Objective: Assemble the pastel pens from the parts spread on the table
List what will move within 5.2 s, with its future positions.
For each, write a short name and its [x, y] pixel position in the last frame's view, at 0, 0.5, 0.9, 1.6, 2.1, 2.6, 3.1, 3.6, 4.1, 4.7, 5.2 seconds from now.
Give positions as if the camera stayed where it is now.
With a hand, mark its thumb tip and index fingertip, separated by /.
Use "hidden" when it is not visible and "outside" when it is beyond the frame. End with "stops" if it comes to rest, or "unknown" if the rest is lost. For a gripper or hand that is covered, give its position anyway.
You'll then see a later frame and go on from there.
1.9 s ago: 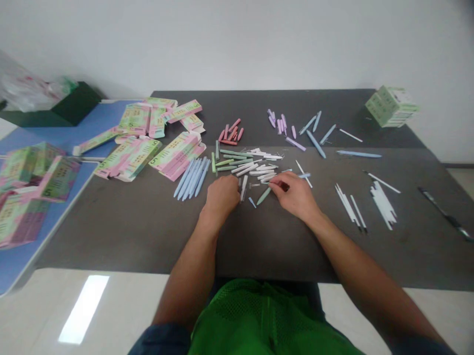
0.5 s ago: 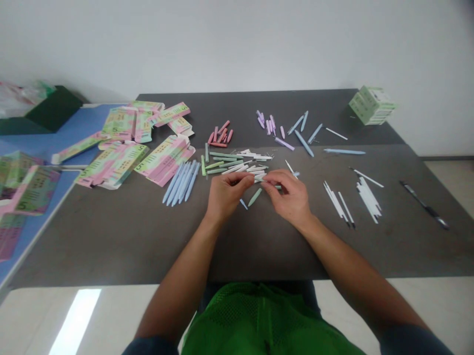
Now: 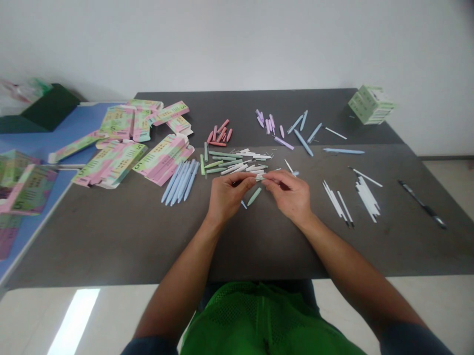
pale green pen barrel: [278, 187] [278, 187] [278, 187] [278, 187] [276, 189] [283, 174] [282, 175] [263, 181] [263, 181] [267, 179] [276, 176]
small white pen clicker part: [259, 177] [260, 178] [259, 180] [248, 185] hidden hidden hidden [251, 178] [252, 178] hidden hidden
left hand: [257, 179]/[257, 177] [258, 178]/[258, 180] [262, 182]/[260, 177] [254, 177]/[251, 179] [256, 177]/[254, 177] [251, 175]/[251, 177] [256, 177]/[254, 179] [249, 179]/[251, 177] [249, 179]/[254, 179] [247, 183]/[250, 157] [254, 190]/[258, 187]
right hand: [264, 181]/[262, 179] [264, 181]/[262, 180] [261, 184]/[258, 179] [283, 175]/[278, 172] [278, 188]/[275, 189] [285, 171]/[280, 168] [283, 169]/[280, 168] [267, 183]/[258, 178] [264, 185]/[255, 179] [264, 182]/[259, 177] [270, 176]/[271, 168]

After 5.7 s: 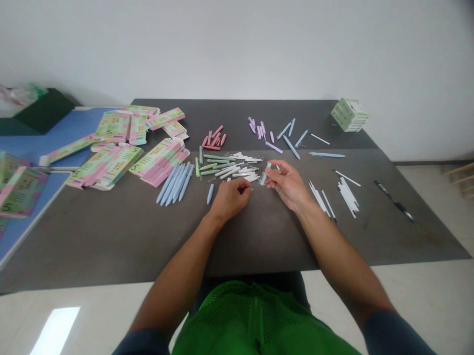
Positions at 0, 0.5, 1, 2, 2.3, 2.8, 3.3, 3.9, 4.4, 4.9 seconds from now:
pale green pen barrel: [265, 175] [264, 177] [264, 186] [258, 180] [262, 179] [270, 181] [272, 178] [263, 183] [257, 183] [265, 174]
left hand: [250, 189]/[252, 191] [252, 189]/[255, 190] [246, 182]/[247, 178] [250, 188]/[252, 183] [246, 185]/[249, 180] [237, 184]/[239, 179] [242, 181]/[244, 180] [255, 191]/[254, 183] [258, 190]/[260, 184] [243, 180]/[244, 176]
right hand: [266, 170]/[269, 165] [263, 173]/[264, 174] [258, 183]/[255, 176] [266, 182]/[256, 178] [264, 179]/[262, 173] [270, 180]/[268, 178] [274, 176]/[271, 173] [262, 183]/[264, 178] [256, 188]/[255, 179] [272, 177]/[264, 173]

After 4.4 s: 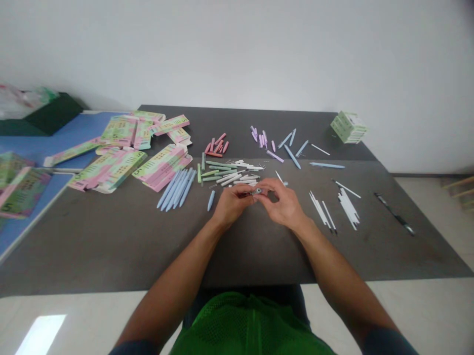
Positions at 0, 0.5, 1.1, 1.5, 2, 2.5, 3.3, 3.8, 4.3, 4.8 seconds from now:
pale green pen barrel: [259, 191] [267, 183] [259, 197] [258, 198] [258, 201] [271, 193] [275, 195] [275, 199] [276, 200] [279, 195]
left hand: [260, 199]/[261, 193] [245, 188]/[245, 184] [243, 195]/[243, 187] [248, 194]/[245, 190] [244, 187]/[241, 188] [212, 180]/[214, 179] [204, 187]/[206, 188] [233, 180]/[235, 180] [244, 187]/[246, 187] [247, 189]/[245, 187]
right hand: [257, 197]/[256, 188] [273, 186]/[265, 181] [262, 197]/[256, 194] [255, 197]/[250, 195] [245, 195]/[247, 193] [255, 186]/[253, 185] [259, 186]/[255, 184] [261, 186]/[254, 184] [262, 187]/[256, 183] [256, 188]/[256, 185]

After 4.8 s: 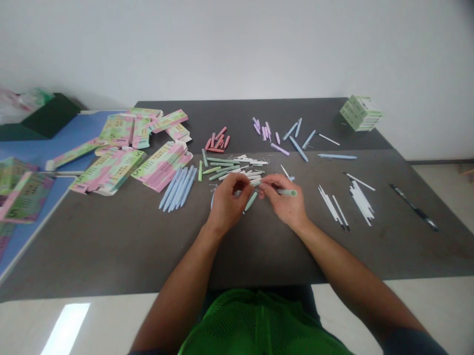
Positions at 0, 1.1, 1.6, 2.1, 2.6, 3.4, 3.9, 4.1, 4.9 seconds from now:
pale green pen barrel: [287, 192] [285, 192] [284, 192] [281, 189] [277, 183] [266, 187] [262, 184] [261, 184] [257, 183]
left hand: [252, 187]/[249, 185] [252, 187]/[248, 183] [252, 187]/[249, 183] [254, 187]/[258, 187] [251, 187]/[253, 190] [245, 180]/[241, 164] [245, 182]/[245, 167] [245, 180]/[240, 163] [240, 187]/[243, 178]
right hand: [261, 185]/[261, 183] [260, 184]/[258, 185] [259, 185]/[258, 186] [259, 184]/[258, 187] [257, 185]/[260, 190] [265, 200]/[259, 193] [262, 195]/[256, 194] [261, 195]/[256, 197] [256, 190]/[259, 199]

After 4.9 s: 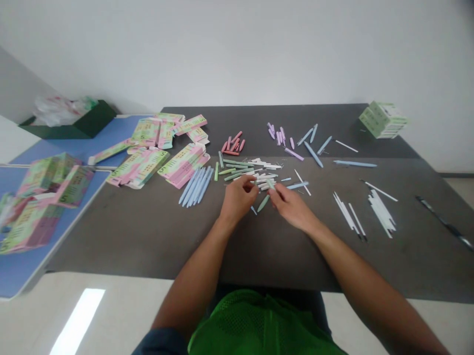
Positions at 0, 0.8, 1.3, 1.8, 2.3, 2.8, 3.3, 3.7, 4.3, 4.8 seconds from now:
pale green pen barrel: [271, 184] [275, 187] [280, 190] [265, 193] [256, 196] [278, 185] [286, 184] [274, 189] [259, 195] [259, 196]
left hand: [254, 188]/[257, 180] [220, 184]/[224, 180] [226, 186]/[230, 185] [239, 184]/[240, 184] [247, 186]/[249, 184] [240, 185]/[241, 185] [213, 182]/[215, 182] [219, 179]/[220, 180] [229, 186]/[231, 183] [231, 185]/[234, 184]
right hand: [270, 191]/[273, 200] [275, 193]/[271, 192] [274, 192]/[276, 196] [260, 194]/[256, 192] [253, 198]/[248, 195] [270, 188]/[266, 184] [278, 186]/[277, 186] [268, 190]/[265, 192] [256, 197]/[254, 196] [261, 195]/[252, 195]

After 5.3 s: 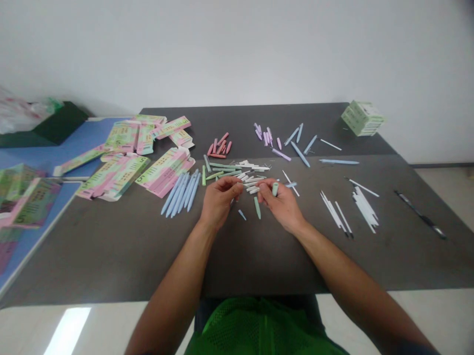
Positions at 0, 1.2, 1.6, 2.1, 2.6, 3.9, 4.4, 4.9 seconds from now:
pale green pen barrel: [275, 188] [246, 204] [248, 201] [261, 197] [270, 199] [253, 191] [252, 190] [266, 186]
left hand: [245, 186]/[242, 183] [235, 190]/[234, 187] [238, 190]/[236, 186] [243, 190]/[241, 184] [250, 193]/[248, 188] [247, 190]/[245, 188] [249, 192]/[254, 185] [236, 191]/[243, 189]
right hand: [261, 185]/[256, 188] [246, 206]/[237, 202] [248, 201]/[244, 201] [254, 193]/[250, 192] [252, 192]/[257, 187] [254, 199]/[244, 186] [250, 197]/[245, 191] [264, 185]/[265, 171]

